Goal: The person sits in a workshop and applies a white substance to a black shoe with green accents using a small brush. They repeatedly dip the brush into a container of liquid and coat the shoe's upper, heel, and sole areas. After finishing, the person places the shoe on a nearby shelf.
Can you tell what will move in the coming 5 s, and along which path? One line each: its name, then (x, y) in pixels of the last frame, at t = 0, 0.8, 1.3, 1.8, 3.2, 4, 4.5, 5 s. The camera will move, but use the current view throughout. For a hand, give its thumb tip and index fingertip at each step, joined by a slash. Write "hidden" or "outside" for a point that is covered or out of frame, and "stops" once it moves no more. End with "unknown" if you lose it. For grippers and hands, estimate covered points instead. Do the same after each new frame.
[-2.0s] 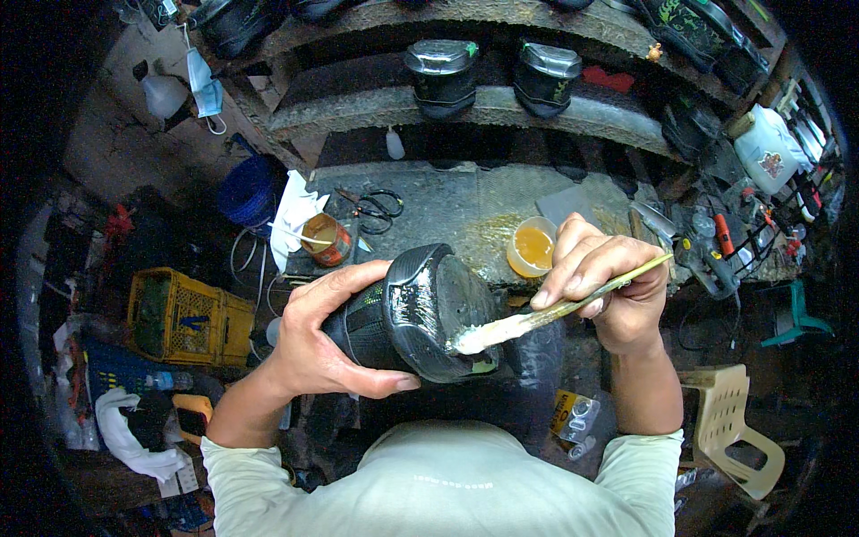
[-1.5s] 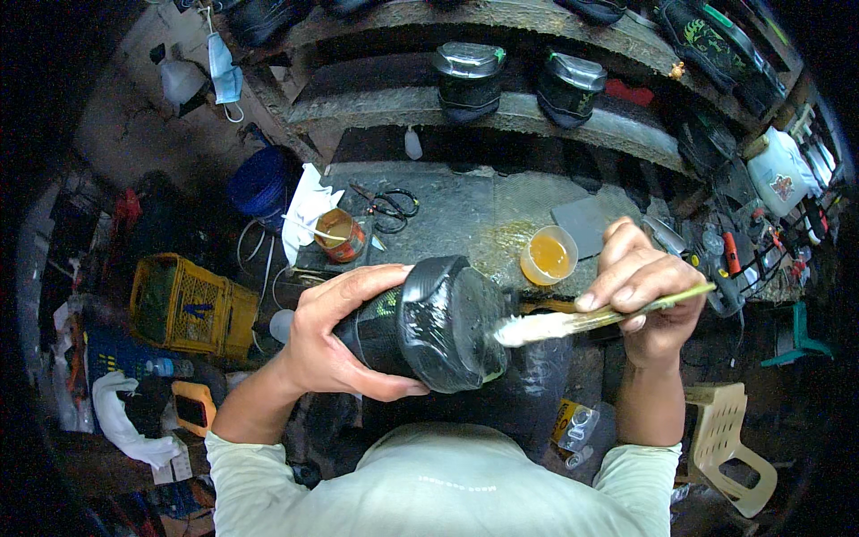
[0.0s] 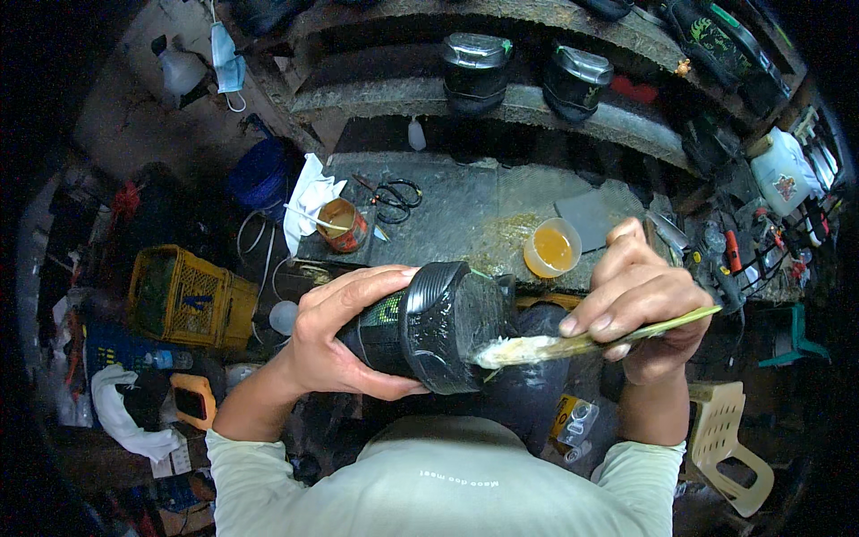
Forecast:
black shoe with green accents: (432, 329) (443, 324) (446, 324) (358, 258) (446, 295) (461, 286) (465, 279) (463, 274)
small wooden-handled brush: (597, 340) (567, 332) (564, 326) (610, 242) (558, 230) (569, 240) (573, 242) (561, 279)
left hand: (417, 378)/(412, 275) (410, 377)/(406, 273) (404, 373)/(402, 272) (239, 214)/(283, 181) (442, 204)/(480, 207) (446, 198)/(467, 192) (441, 195)/(459, 185) (440, 188)/(458, 181)
right hand: (583, 359)/(582, 332) (554, 353)/(555, 328) (555, 331)/(550, 320) (604, 243)/(605, 231) (557, 236)/(560, 214) (555, 243)/(562, 223) (558, 245)/(566, 225) (546, 288)/(551, 265)

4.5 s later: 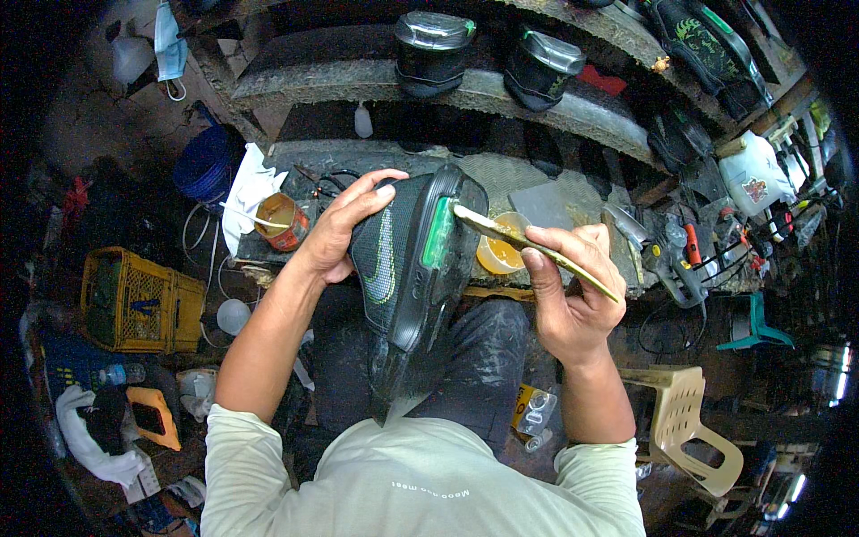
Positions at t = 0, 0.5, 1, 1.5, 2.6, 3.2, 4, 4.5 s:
black shoe with green accents: (413, 282) (412, 276) (417, 283) (417, 281) (421, 290) (396, 282) (378, 296) (383, 298)
small wooden-handled brush: (537, 248) (524, 289) (564, 239) (556, 259) (534, 268) (541, 234) (529, 233) (506, 239)
left hand: (387, 190)/(407, 178) (386, 182)/(406, 173) (390, 191)/(410, 175) (391, 186)/(411, 172) (383, 186)/(417, 176) (351, 189)/(394, 192) (376, 216)/(403, 214) (389, 212)/(419, 217)
right hand: (519, 250)/(531, 230) (505, 296)/(513, 276) (543, 242)/(553, 225) (537, 266)/(544, 244) (520, 266)/(527, 249) (542, 238)/(545, 227) (537, 237)/(531, 222) (499, 244)/(501, 231)

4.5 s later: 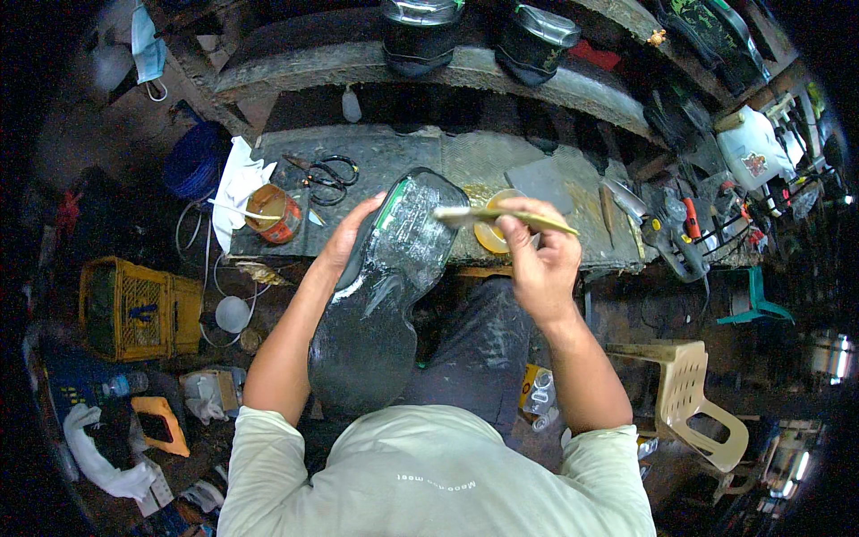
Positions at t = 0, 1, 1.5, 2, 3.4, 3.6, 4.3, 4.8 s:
black shoe with green accents: (383, 285) (391, 287) (372, 246) (355, 242) (360, 255) (347, 255) (316, 265) (313, 314)
small wooden-handled brush: (507, 216) (487, 250) (592, 204) (530, 210) hidden (523, 215) stops
left hand: (384, 196)/(415, 199) (382, 194)/(411, 206) (312, 199)/(328, 141) (303, 232)/(289, 144) (316, 222)/(296, 154) (294, 220)/(280, 154) (234, 264)/(257, 163) (254, 342)/(235, 203)
right hand: (500, 222)/(501, 208) (489, 252)/(475, 242) (592, 208)/(595, 185) (531, 210)/(547, 200) (402, 366)/(401, 256) (462, 371)/(467, 264) (562, 328)/(552, 313) (367, 342)/(394, 283)

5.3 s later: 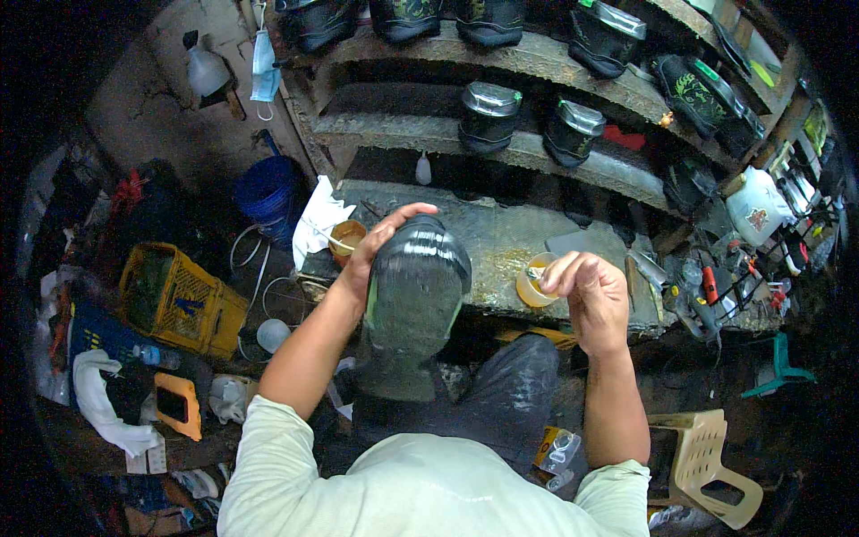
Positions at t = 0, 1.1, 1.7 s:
black shoe with green accents: (413, 298) (659, 194) (645, 157)
left hand: (385, 233)/(433, 211) (384, 314)/(392, 330) (346, 322)/(347, 325)
right hand: (567, 276)/(550, 271) (649, 231)/(680, 241) (625, 155)/(669, 169)

